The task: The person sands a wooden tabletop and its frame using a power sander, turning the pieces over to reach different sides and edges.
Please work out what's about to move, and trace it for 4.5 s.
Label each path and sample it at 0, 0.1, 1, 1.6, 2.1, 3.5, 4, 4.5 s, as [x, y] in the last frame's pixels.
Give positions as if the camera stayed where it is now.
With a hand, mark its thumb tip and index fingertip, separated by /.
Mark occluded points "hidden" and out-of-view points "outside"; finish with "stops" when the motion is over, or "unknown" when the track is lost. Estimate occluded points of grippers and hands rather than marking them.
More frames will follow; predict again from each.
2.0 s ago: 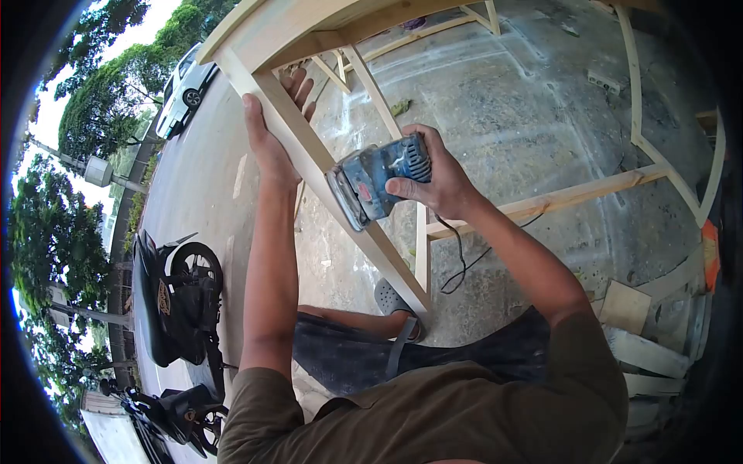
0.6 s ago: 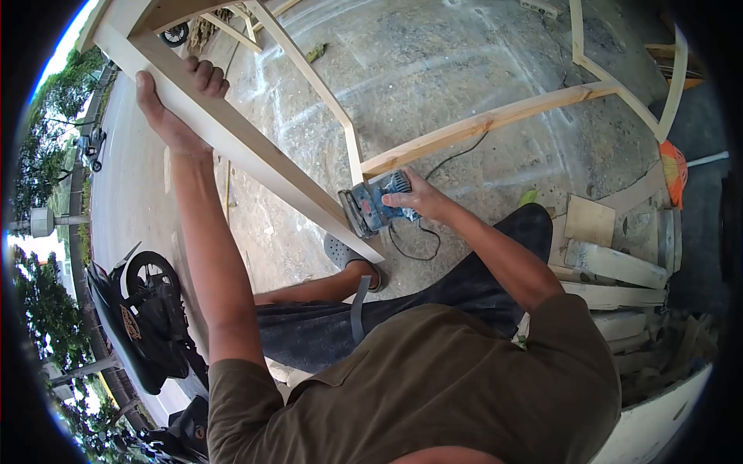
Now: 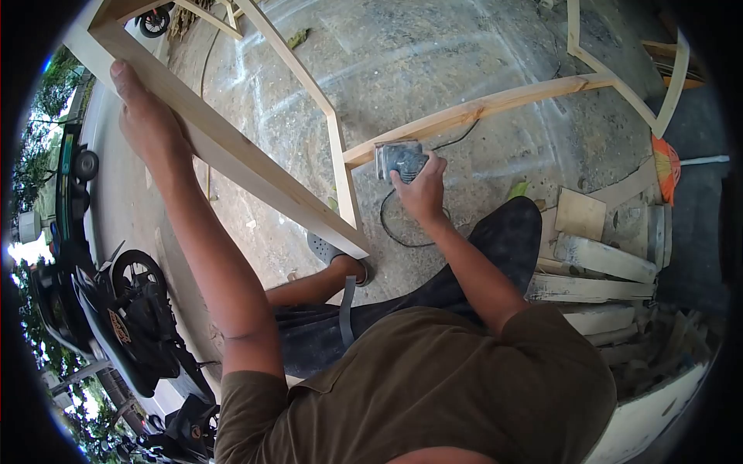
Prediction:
blue corded power sander: [402, 162] [411, 145] [507, 102] [479, 109] [585, 85] [619, 77] [616, 82] [617, 83]
left hand: [123, 64]/[160, 68] [145, 41]/[165, 59] [156, 25]/[159, 39] [151, 27]/[155, 45] [128, 56]/[136, 66] [115, 77]/[118, 74] [109, 96]/[114, 92] [110, 78]/[115, 79]
right hand: [394, 173]/[425, 154] [396, 166]/[428, 145] [501, 105]/[539, 111] [466, 116]/[504, 114] [587, 80]/[604, 104] [616, 86]/[633, 78] [617, 86]/[635, 86] [623, 73]/[621, 89]

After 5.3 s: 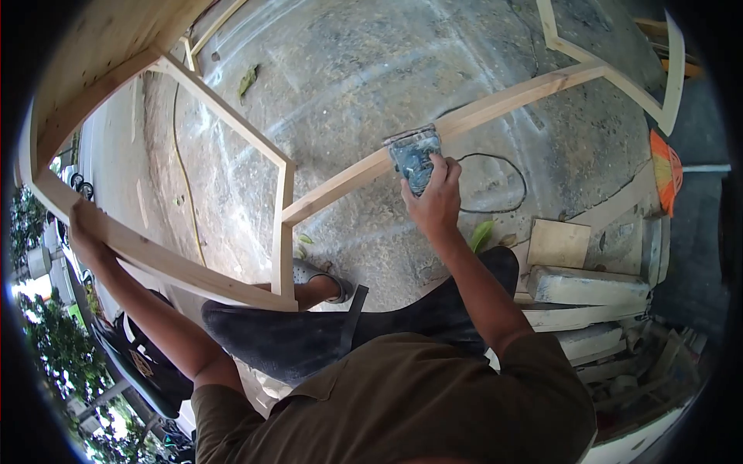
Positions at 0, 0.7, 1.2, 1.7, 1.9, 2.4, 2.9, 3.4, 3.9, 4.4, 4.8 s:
blue corded power sander: [416, 158] [384, 176] [457, 114] [501, 94] [570, 86] [505, 91] [619, 63] hidden hidden hidden hidden
left hand: [74, 203]/[86, 199] [79, 190]/[90, 193] [81, 185]/[88, 178] [128, 248]/[133, 255] [193, 269]/[177, 273] [132, 232]/[138, 231] [77, 279]/[79, 262] unknown
right hand: [407, 183]/[435, 153] [381, 202]/[397, 170] [443, 102]/[462, 72] [495, 97]/[508, 68] [561, 78]/[583, 62] [496, 99]/[518, 62] unknown

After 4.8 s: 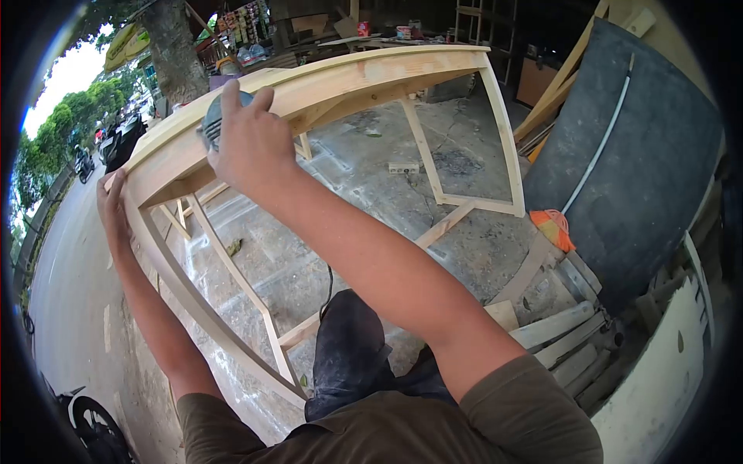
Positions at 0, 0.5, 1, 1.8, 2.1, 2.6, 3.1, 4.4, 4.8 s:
blue corded power sander: [223, 121] [425, 78] [417, 79] [415, 79] [415, 93] [405, 79] [411, 90] [405, 95] [419, 91]
left hand: [117, 173]/[118, 172] [107, 182]/[110, 187] [104, 189]/[111, 188] [103, 193]/[112, 187] [104, 191]/[113, 184] [104, 190]/[113, 182] [104, 191]/[112, 184] [102, 201]/[110, 193] [102, 207]/[112, 195]
right hand: [220, 151]/[245, 85] [427, 80]/[454, 52] [419, 79]/[446, 47] [418, 80]/[446, 48] [420, 93]/[446, 62] [409, 85]/[430, 50] [411, 91]/[437, 58] [414, 78]/[455, 88] [429, 61]/[459, 93]

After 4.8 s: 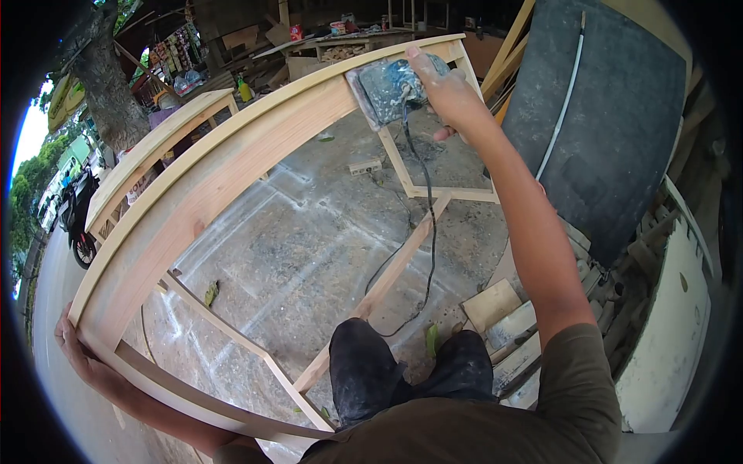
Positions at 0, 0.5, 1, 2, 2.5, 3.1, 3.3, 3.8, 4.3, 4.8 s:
blue corded power sander: [392, 89] [381, 87] [357, 95] [89, 352] [95, 335] [374, 83] [371, 81] [115, 287] [370, 91] [455, 132]
left hand: [64, 325]/[69, 304] [63, 316]/[67, 302] [82, 300]/[67, 298] [53, 336]/[63, 304] [65, 322]/[66, 305] [89, 280]/[74, 296] [86, 280]/[74, 292] [48, 284]/[68, 289] [68, 281]/[75, 309] [378, 129]/[359, 94]
right hand: [406, 52]/[435, 84] [395, 51]/[423, 85] [364, 52]/[406, 84] [107, 380]/[67, 293] [114, 369]/[72, 280] [375, 78]/[399, 35] [367, 75]/[392, 34] [118, 294]/[96, 206] [378, 83]/[413, 51] [463, 106]/[487, 128]

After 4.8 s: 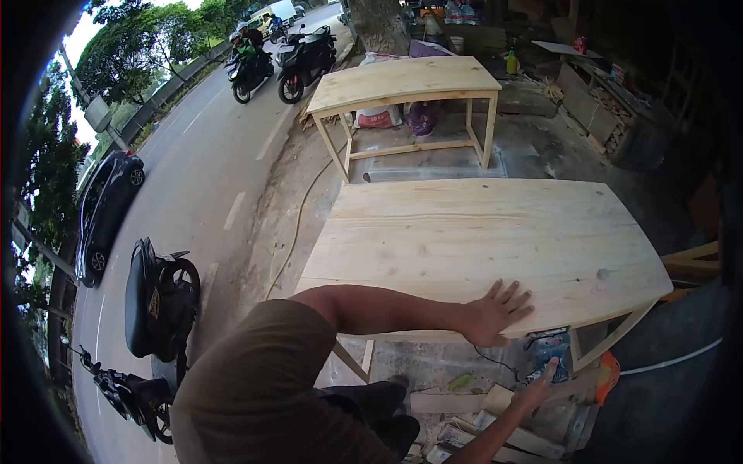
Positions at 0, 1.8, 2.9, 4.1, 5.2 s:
blue corded power sander: [548, 355] [621, 296] [628, 272] [666, 268] [661, 268]
left hand: [503, 343]/[529, 305] [621, 273]/[615, 250] [614, 235]/[607, 227] [620, 250]/[617, 239] [649, 254]/[648, 238]
right hand: [557, 357]/[568, 365] [635, 300]/[643, 316] [626, 273]/[639, 290] [669, 268]/[675, 286] [659, 268]/[666, 288]

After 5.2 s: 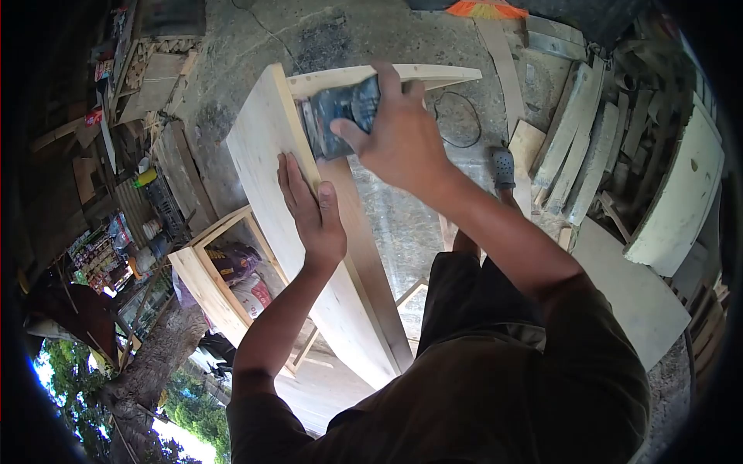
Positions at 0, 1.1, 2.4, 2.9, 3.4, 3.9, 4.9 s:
blue corded power sander: [342, 117] [420, 61] [413, 70] [483, 86] [461, 95] [425, 100] [332, 123]
left hand: [326, 185]/[290, 159] [334, 197]/[283, 158] [289, 194]/[249, 177] [262, 208]/[239, 211] [272, 201]/[241, 199] [298, 192]/[263, 180] [303, 193]/[267, 175]
right hand: [344, 130]/[382, 69] [419, 56]/[449, 35] [410, 73]/[435, 40] [486, 84]/[503, 86] [472, 98]/[465, 97] [437, 104]/[428, 106] [315, 147]/[358, 140]

